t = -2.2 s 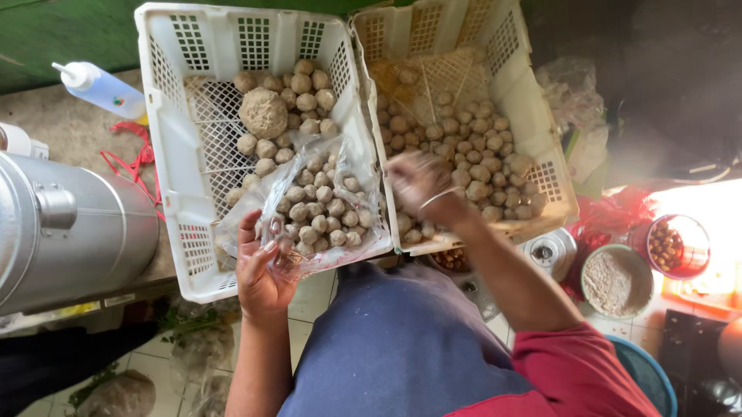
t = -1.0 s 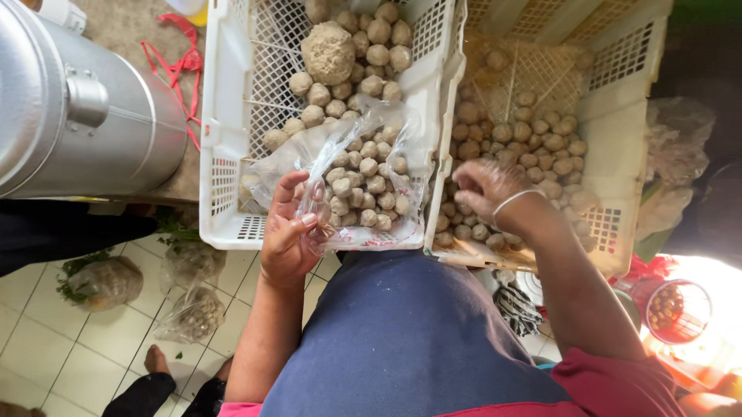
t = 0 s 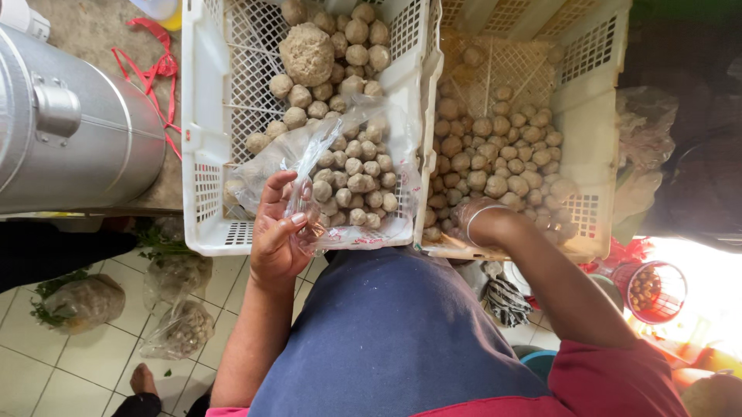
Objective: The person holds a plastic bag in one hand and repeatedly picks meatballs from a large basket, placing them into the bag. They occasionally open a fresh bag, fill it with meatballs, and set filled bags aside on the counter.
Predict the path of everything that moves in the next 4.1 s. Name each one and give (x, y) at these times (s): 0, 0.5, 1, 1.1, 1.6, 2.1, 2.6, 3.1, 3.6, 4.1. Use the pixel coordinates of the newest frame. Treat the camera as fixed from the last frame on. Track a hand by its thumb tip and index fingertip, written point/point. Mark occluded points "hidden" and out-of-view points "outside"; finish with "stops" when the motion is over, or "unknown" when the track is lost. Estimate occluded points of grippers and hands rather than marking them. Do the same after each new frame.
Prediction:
handful of small meatballs: hidden hidden hidden hidden hidden hidden hidden hidden (528, 216) (424, 165)
right hand: (453, 233)/(463, 226) (423, 189)/(412, 159) (454, 232)/(456, 223) (458, 228)/(461, 222) (447, 174)/(439, 152) (496, 231)/(489, 227) (391, 218)/(379, 182) (515, 223)/(515, 220) (517, 215)/(518, 210) (415, 165)/(407, 158)

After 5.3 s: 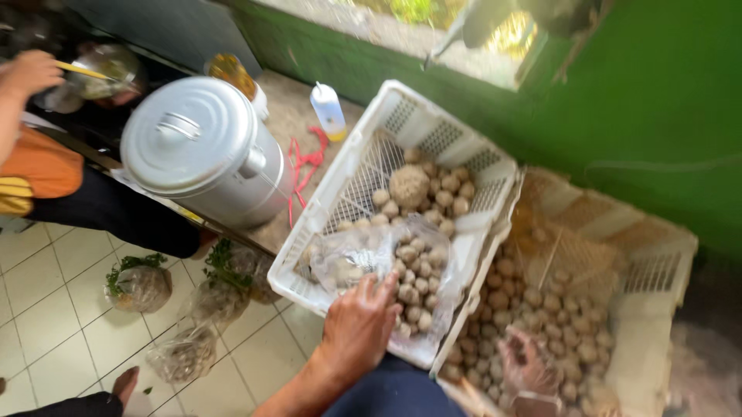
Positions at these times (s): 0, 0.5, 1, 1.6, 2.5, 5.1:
clear plastic bag of meatballs: (392, 269) (387, 271) (387, 271) (392, 265) (395, 272) (232, 361)
right hand: (498, 339)/(509, 323) (495, 328)/(502, 312) (485, 357)/(504, 344) (452, 275)/(456, 267) (452, 293)/(451, 273) (433, 356)/(441, 340)

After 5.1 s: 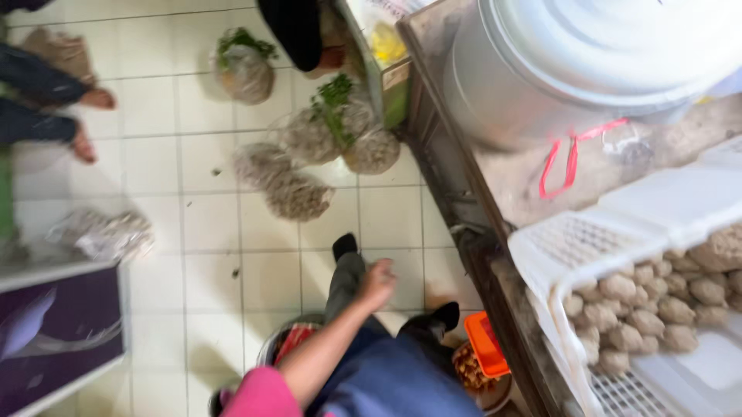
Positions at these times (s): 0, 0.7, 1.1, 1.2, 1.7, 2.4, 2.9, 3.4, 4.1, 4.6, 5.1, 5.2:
left hand: (400, 270)/(396, 255) (610, 321)/(621, 302) (553, 336)/(556, 333) (498, 317)/(505, 311) (517, 333)/(517, 318) (557, 395)/(560, 373) (594, 390)/(600, 373) (576, 359)/(579, 348) (545, 340)/(553, 335) (522, 341)/(519, 312) (526, 344)/(501, 320) (527, 342)/(510, 328)
right hand: (562, 395)/(575, 383) outside outside outside outside outside outside outside outside outside stops

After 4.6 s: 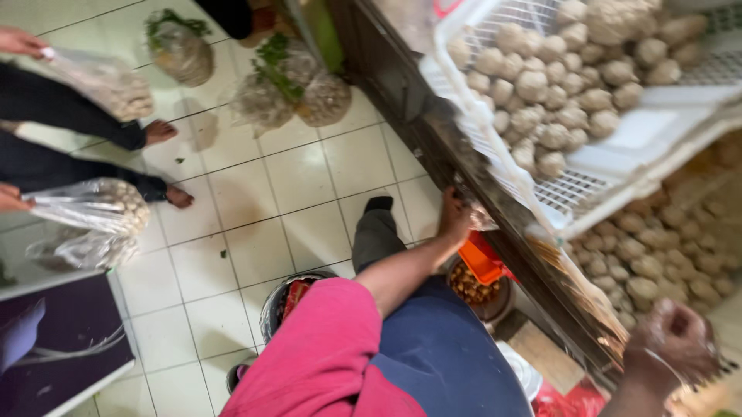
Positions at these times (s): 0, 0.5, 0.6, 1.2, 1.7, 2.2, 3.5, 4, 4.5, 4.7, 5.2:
printed pack of plastic bags: (475, 214) (482, 218) (485, 223) (473, 226) (455, 239) (371, 194) (530, 121) outside outside outside outside
left hand: (475, 189)/(469, 167) (480, 192)/(458, 186) (483, 193)/(468, 191) (478, 205)/(492, 198) (448, 231)/(470, 223) (311, 207)/(338, 177) (464, 91)/(481, 67) outside outside outside (730, 78)/outside
right hand: (663, 314)/(665, 319) (660, 312)/(665, 317) (661, 314)/(663, 319) (660, 307)/(660, 313) (653, 294)/(653, 305) (645, 280)/(653, 283) (604, 158)/(618, 117) (618, 208)/(659, 194) (638, 257)/(686, 254) (637, 262)/(683, 257) (692, 158)/(709, 139)

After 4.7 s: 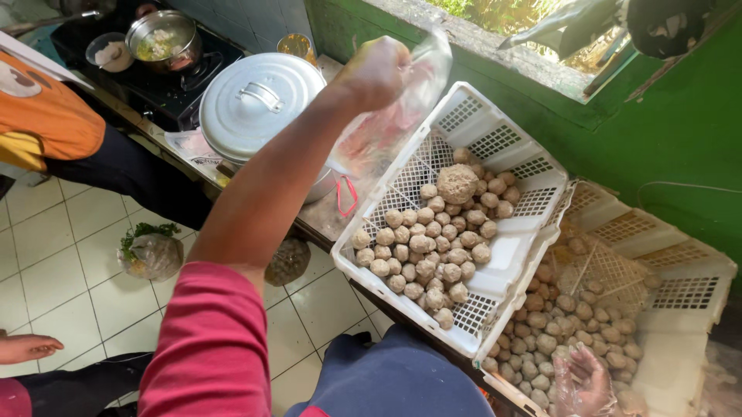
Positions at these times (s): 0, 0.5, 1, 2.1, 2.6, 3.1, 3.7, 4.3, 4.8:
printed pack of plastic bags: (392, 114) (529, 263) (515, 303) (472, 320) (486, 323) (437, 314) (423, 278) (423, 283) (457, 304)
left hand: (416, 76)/(413, 78) (495, 253)/(513, 224) (466, 374)/(477, 363) (439, 349)/(454, 340) (446, 312)/(458, 300) (429, 333)/(441, 322) (389, 257)/(388, 253) (443, 303)/(446, 292) (437, 324)/(458, 297)
right hand: (555, 354)/(584, 339) (516, 289)/(523, 272) (492, 360)/(499, 341) (468, 403)/(503, 356) (504, 346)/(523, 323) (480, 328)/(485, 300) (459, 307)/(474, 279) (439, 330)/(476, 290) (487, 344)/(486, 337)

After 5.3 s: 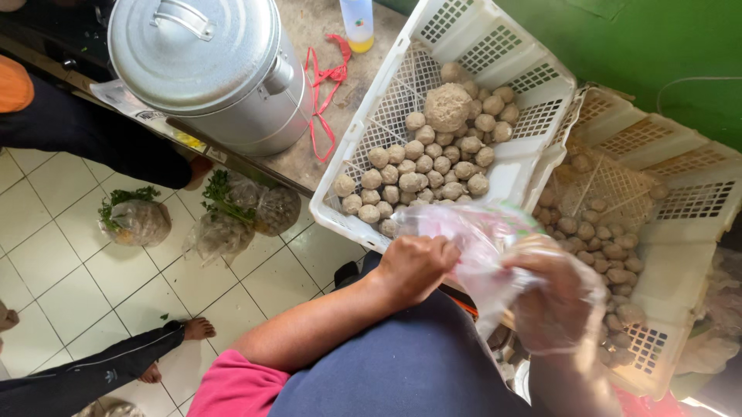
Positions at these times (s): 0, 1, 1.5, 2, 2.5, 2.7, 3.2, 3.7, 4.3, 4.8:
printed pack of plastic bags: (466, 241) (317, 29) (320, 92) (314, 118) stops
empty translucent plastic bag with red print: (499, 284) (566, 297) (554, 273) (487, 270) (422, 293) (361, 312) (309, 301) (275, 309) (296, 314) (297, 309)
giant meatball: (448, 107) (448, 107) (448, 107) (448, 107) (448, 107) (448, 107) (448, 107) (446, 107) (440, 119) (465, 108)
left hand: (441, 265)/(450, 248) (266, 66)/(267, 81) (334, 120)/(324, 106) (431, 288)/(440, 266) (361, 314)/(374, 296) (317, 322)/(322, 328) (329, 314)/(323, 321) (284, 304)/(282, 293) (288, 342)/(280, 310) (307, 309)/(299, 292)
right hand: (517, 277)/(516, 263) (520, 297)/(522, 285) (661, 298)/(668, 296) (572, 265)/(551, 270) (532, 246)/(518, 229) (455, 275)/(485, 265) (333, 291)/(328, 287) (443, 143)/(430, 103) (449, 146)/(430, 100) (482, 90)/(441, 88)

